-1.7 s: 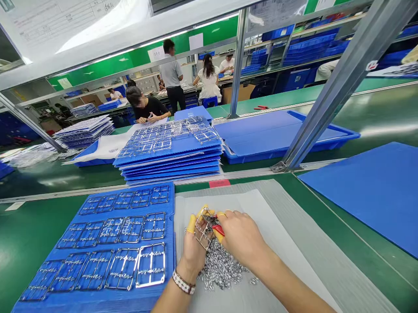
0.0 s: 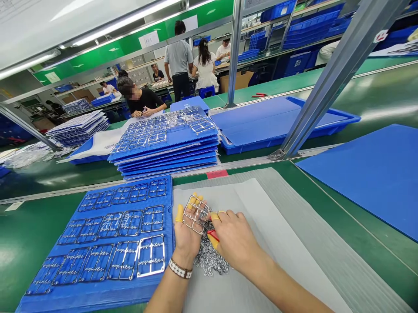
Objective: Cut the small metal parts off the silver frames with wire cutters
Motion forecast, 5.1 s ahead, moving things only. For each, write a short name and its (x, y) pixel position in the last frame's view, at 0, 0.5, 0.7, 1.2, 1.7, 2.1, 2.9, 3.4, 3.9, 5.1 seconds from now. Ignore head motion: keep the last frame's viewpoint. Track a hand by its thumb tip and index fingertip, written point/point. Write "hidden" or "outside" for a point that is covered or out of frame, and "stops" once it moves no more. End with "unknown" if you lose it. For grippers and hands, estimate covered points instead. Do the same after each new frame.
red-handled wire cutters: (212, 232) (213, 232) (223, 206) (198, 249) (209, 221) (209, 221) (217, 215) (216, 215) (221, 221) (218, 224)
left hand: (182, 203)/(193, 194) (182, 204)/(193, 195) (202, 217)/(201, 199) (186, 203)/(199, 195) (186, 203)/(198, 194) (188, 204)/(200, 194) (188, 203)/(205, 197) (190, 205)/(205, 198) (183, 202)/(202, 197) (181, 204)/(198, 197)
right hand: (216, 231)/(213, 223) (218, 231)/(216, 226) (213, 211)/(215, 212) (209, 236)/(197, 237) (210, 221)/(210, 218) (210, 222)/(212, 220) (220, 215)/(221, 213) (220, 214)/(219, 213) (223, 220)/(224, 217) (223, 225)/(222, 222)

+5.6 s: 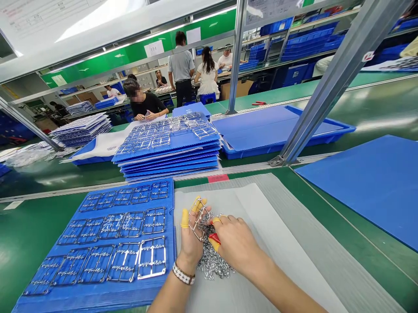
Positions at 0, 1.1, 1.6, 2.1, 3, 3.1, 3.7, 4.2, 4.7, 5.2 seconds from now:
red-handled wire cutters: (213, 234) hidden (233, 245) (224, 240) (210, 230) (210, 231) (208, 230) (217, 223) stops
silver metal frame: (200, 220) (186, 210) (180, 212) stops
silver metal frame: (154, 221) (154, 221) (158, 222) (156, 216) (201, 224) (201, 224) (200, 224) (202, 225) stops
left hand: (186, 207)/(200, 199) (195, 219)/(184, 193) (155, 237)/(167, 208) (140, 216)/(150, 188) (188, 208)/(204, 201) (188, 209)/(203, 200) (189, 210)/(200, 200) (189, 208)/(206, 203) stops

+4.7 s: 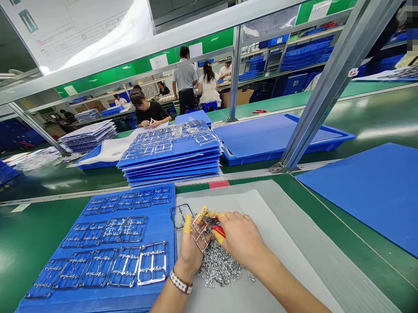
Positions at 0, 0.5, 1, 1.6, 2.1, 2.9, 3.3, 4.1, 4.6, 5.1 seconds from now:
red-handled wire cutters: (217, 228) (220, 228) (223, 233) (218, 235) (212, 243) (224, 217) (198, 260) (213, 234) (212, 234) (218, 228)
silver metal frame: (202, 230) (204, 231) (202, 229) (200, 228) (198, 227) (212, 235) (203, 226) (202, 231) stops
left hand: (190, 214)/(207, 209) (192, 214)/(209, 210) (188, 213)/(206, 209) (186, 212)/(202, 209) (182, 213)/(197, 207) (224, 248)/(211, 214) (189, 213)/(202, 206) (191, 214)/(203, 206) (193, 216)/(203, 208) (195, 216)/(207, 210)
right hand: (219, 227)/(220, 224) (223, 228)/(222, 224) (225, 232)/(226, 228) (226, 235)/(223, 232) (218, 243)/(215, 237) (215, 216)/(216, 217) (209, 252)/(196, 251) (211, 235)/(214, 233) (217, 236)/(215, 233) (220, 228)/(223, 225)

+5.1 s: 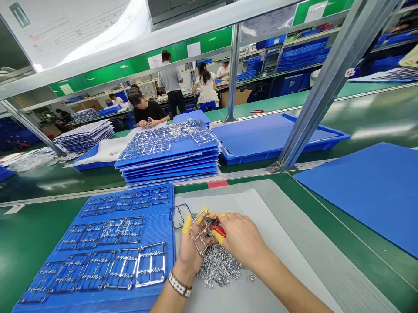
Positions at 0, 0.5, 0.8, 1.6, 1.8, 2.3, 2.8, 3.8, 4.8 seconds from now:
red-handled wire cutters: (217, 228) (220, 229) (221, 237) (218, 235) (219, 236) (212, 244) (229, 241) (231, 258) (208, 235)
silver metal frame: (202, 232) (201, 231) (200, 230) (201, 229) (197, 227) (198, 227) (203, 226) (176, 218) (176, 218)
silver metal frame: (151, 264) (151, 264) (151, 264) (151, 264) (151, 264) (151, 264) (151, 264) (151, 268) (197, 229)
left hand: (194, 216)/(206, 210) (192, 215)/(204, 210) (185, 213)/(202, 208) (187, 215)/(201, 208) (183, 214)/(198, 206) (183, 214)/(198, 206) (194, 220)/(203, 208) (159, 286)/(163, 239) (187, 212)/(201, 205)
right hand: (219, 228)/(222, 225) (222, 230)/(224, 227) (221, 238)/(224, 235) (223, 235)/(223, 233) (223, 237)/(223, 233) (216, 244)/(214, 239) (230, 245)/(228, 237) (227, 264)/(216, 243) (208, 236)/(208, 227)

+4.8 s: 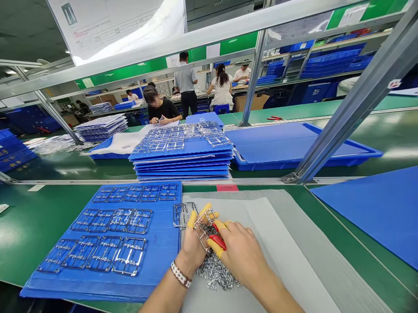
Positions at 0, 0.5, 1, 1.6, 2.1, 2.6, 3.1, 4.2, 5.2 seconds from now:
red-handled wire cutters: (216, 237) (218, 237) (227, 231) (225, 231) (229, 238) (225, 239) (217, 245) (204, 260) (216, 237)
right hand: (216, 237)/(216, 229) (218, 238)/(217, 228) (229, 232)/(229, 226) (229, 231)/(228, 224) (229, 239)/(231, 233) (230, 240)/(231, 235) (220, 246)/(219, 239) (217, 253)/(204, 249) (216, 238)/(218, 235)

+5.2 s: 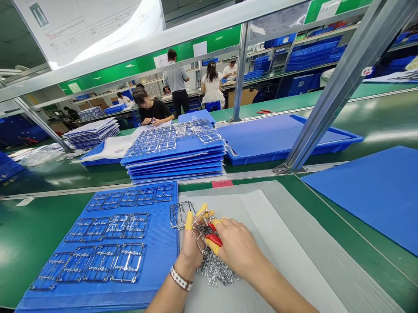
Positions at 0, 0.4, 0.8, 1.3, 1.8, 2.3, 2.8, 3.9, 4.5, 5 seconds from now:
red-handled wire cutters: (213, 235) (215, 234) (215, 234) (221, 226) (221, 227) (225, 236) (222, 235) (237, 241) stops
silver metal frame: (203, 230) (204, 230) (204, 231) (204, 231) (205, 231) (204, 230) (202, 228) (207, 226) (182, 217) (182, 217)
left hand: (191, 211)/(206, 206) (191, 211)/(207, 206) (192, 213)/(206, 208) (192, 212)/(212, 211) (194, 213)/(208, 210) (186, 211)/(205, 208) (185, 211)/(203, 208) (199, 218)/(213, 211) (171, 224)/(171, 201) (137, 241)/(153, 211)
right hand: (213, 236)/(215, 232) (214, 236)/(215, 229) (217, 236)/(216, 231) (222, 227)/(227, 225) (225, 228)/(227, 226) (226, 237)/(229, 234) (228, 238)/(228, 235) (237, 246)/(234, 237) (236, 247)/(229, 229) (238, 246)/(227, 226)

